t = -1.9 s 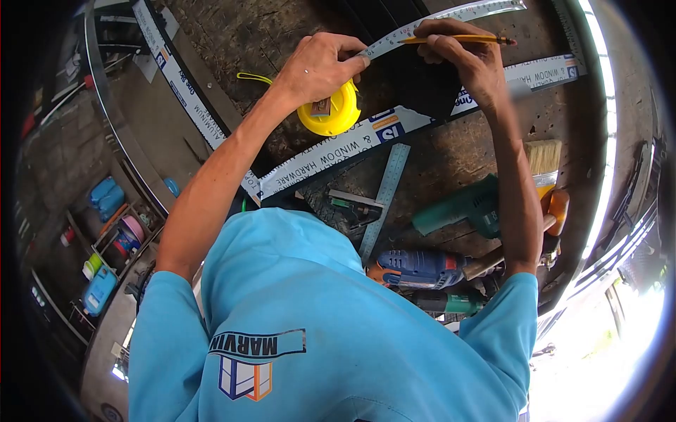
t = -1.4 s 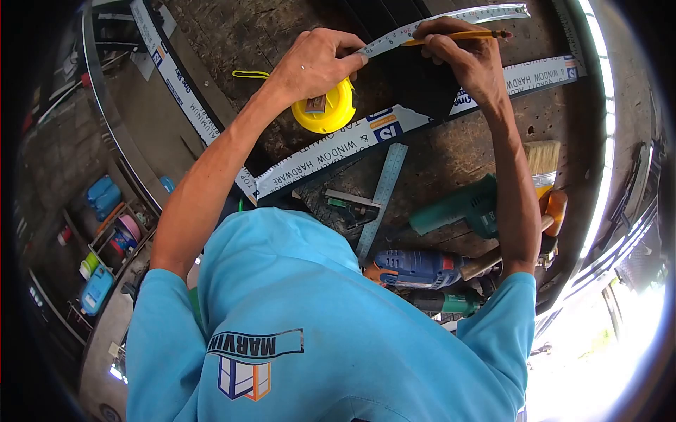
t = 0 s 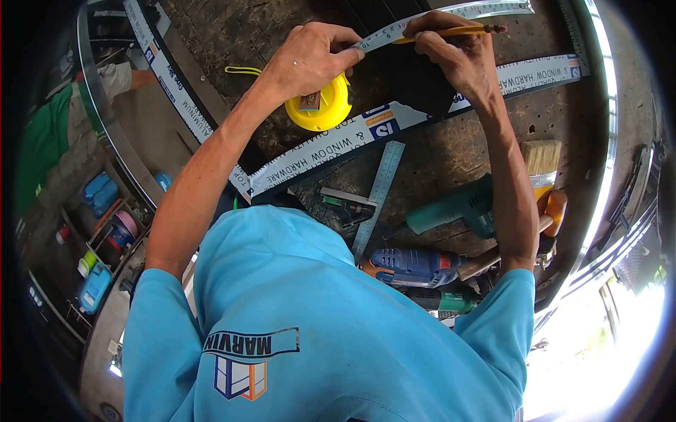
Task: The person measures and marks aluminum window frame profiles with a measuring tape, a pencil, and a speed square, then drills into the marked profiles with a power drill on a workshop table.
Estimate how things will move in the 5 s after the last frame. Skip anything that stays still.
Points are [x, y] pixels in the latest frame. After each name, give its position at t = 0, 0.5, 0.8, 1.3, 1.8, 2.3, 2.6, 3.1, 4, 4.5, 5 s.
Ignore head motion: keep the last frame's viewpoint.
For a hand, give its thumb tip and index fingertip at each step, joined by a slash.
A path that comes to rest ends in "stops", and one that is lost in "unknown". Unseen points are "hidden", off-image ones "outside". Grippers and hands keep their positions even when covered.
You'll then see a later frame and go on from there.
yellow tape measure: [318, 102] [318, 103] [319, 103] [319, 103] [319, 104] [325, 104] [343, 94] [366, 82] [367, 89] [370, 89] [374, 90]
yellow pencil: [450, 33] [447, 35] [445, 36] [445, 35] [444, 35] [509, 24] [484, 19] [472, 15] [464, 17] stops
left hand: [355, 55]/[353, 48] [355, 55]/[353, 48] [357, 55]/[354, 47] [355, 54]/[353, 47] [357, 55]/[353, 48] [367, 53]/[365, 44] [387, 43]/[379, 30] [394, 30]/[382, 17] [397, 35]/[379, 27] [398, 36]/[377, 32] [398, 38]/[377, 37]
right hand: [420, 34]/[410, 34] [415, 39]/[406, 36] [413, 41]/[405, 36] [411, 40]/[404, 35] [406, 41]/[402, 36] [492, 12]/[473, 5] [467, 12]/outside [463, 16]/[456, 11] [460, 20]/[448, 11] [462, 20]/[445, 6] [460, 19]/[443, 7]

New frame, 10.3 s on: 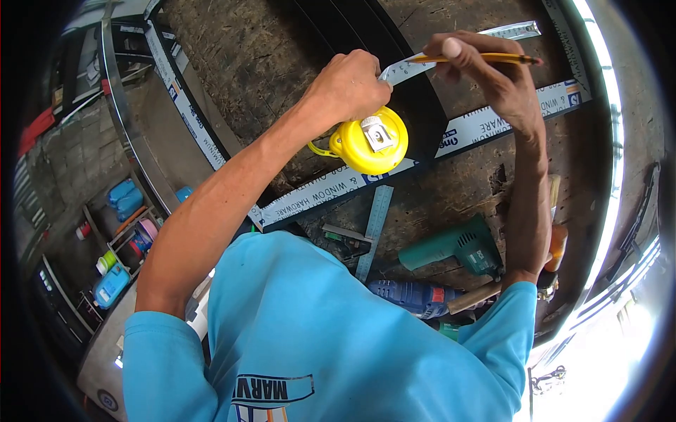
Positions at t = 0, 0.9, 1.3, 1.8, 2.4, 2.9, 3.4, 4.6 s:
yellow pencil: [475, 58] [472, 62] [470, 65] [467, 67] stops
right hand: [444, 58]/[430, 44] [447, 69]/[434, 68] [449, 76]/[432, 72] [444, 76]/[431, 73] [436, 74]/[428, 73] stops

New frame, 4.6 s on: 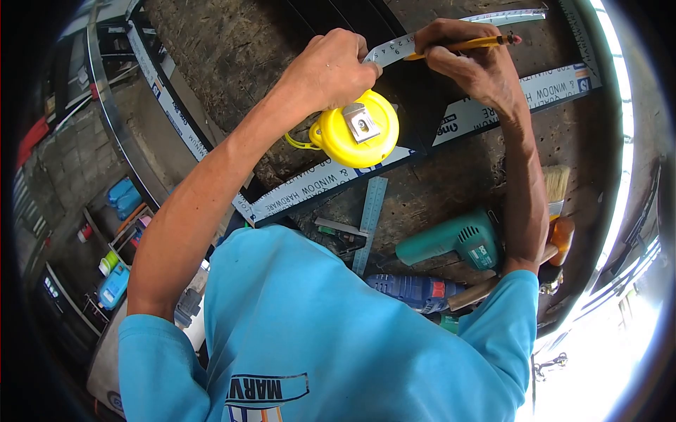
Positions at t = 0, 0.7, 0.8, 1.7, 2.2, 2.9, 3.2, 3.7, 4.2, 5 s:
yellow tape measure: [358, 130] [360, 129] [361, 127] [345, 238] [514, 195] [496, 193] stops
yellow pencil: [463, 46] [465, 46] [473, 37] [490, 168] [486, 226] [501, 139] stops
green corded power drill: [456, 238] [456, 238] [456, 238] [456, 238] [456, 238] [456, 238] [456, 238] [456, 238] [408, 324] outside
steel try square with black handle: [367, 228] [367, 228] [367, 228] [367, 228] [367, 228] [367, 228] [367, 228] [367, 228] [367, 228] [414, 270]
left hand: [374, 69]/[356, 71] [372, 69]/[356, 71] [372, 70]/[355, 70] [328, 223]/[330, 189] [242, 233]/[247, 218] [233, 237]/[251, 223] [239, 237]/[244, 222] [229, 226]/[228, 214] [219, 219]/[235, 212] [385, 286]/[417, 272]
right hand: [432, 53]/[423, 52] [436, 51]/[426, 50] [451, 42]/[437, 41] [327, 270]/[351, 272] [514, 225]/[526, 226] [262, 252]/[271, 245] [352, 304]/[367, 310] [431, 227]/[466, 273] [361, 336]/[445, 348] [204, 409]/outside

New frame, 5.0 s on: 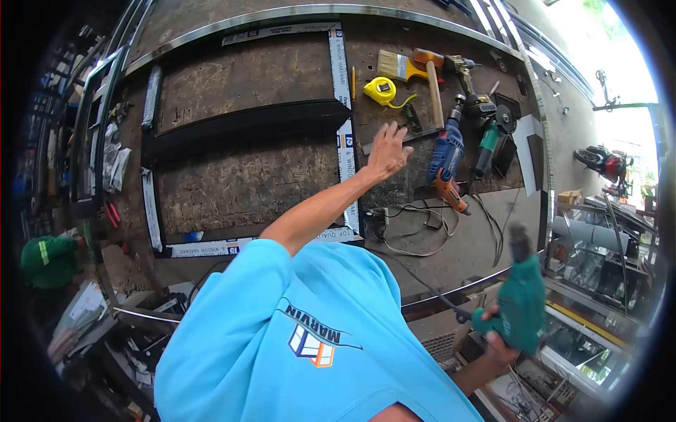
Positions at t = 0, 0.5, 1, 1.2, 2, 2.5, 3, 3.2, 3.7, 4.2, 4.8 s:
green corded power drill: [521, 301] [370, 222] [363, 152] [356, 154] [346, 133] [340, 121] [339, 121] [334, 120] [310, 108] [314, 115] [316, 108]
steel try square with black handle: [412, 136] [396, 141] stops
left hand: [411, 147]/[406, 129] [355, 159]/[360, 182] [275, 146]/[287, 118] unknown
right hand: [490, 335]/[516, 293] [380, 256]/[390, 209] [371, 197]/[387, 142] [365, 193]/[381, 142] unknown

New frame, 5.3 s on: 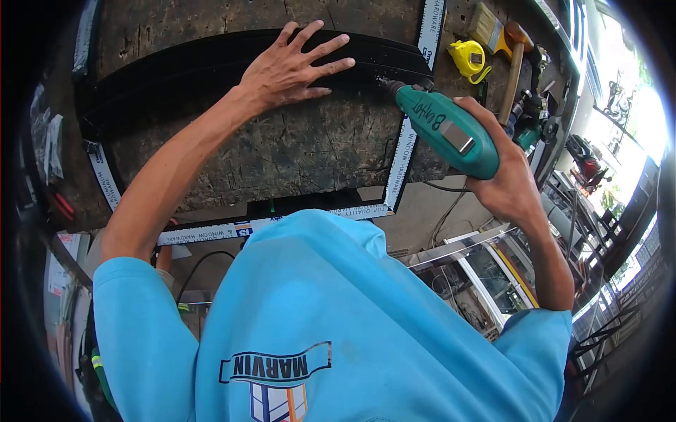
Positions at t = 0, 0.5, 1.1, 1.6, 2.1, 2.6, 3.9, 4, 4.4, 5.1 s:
green corded power drill: [447, 128] [444, 129] [479, 83] [472, 78] stops
right hand: [476, 177]/[460, 104] [479, 181]/[455, 105] [509, 146]/[500, 68] [505, 135]/[493, 62] stops

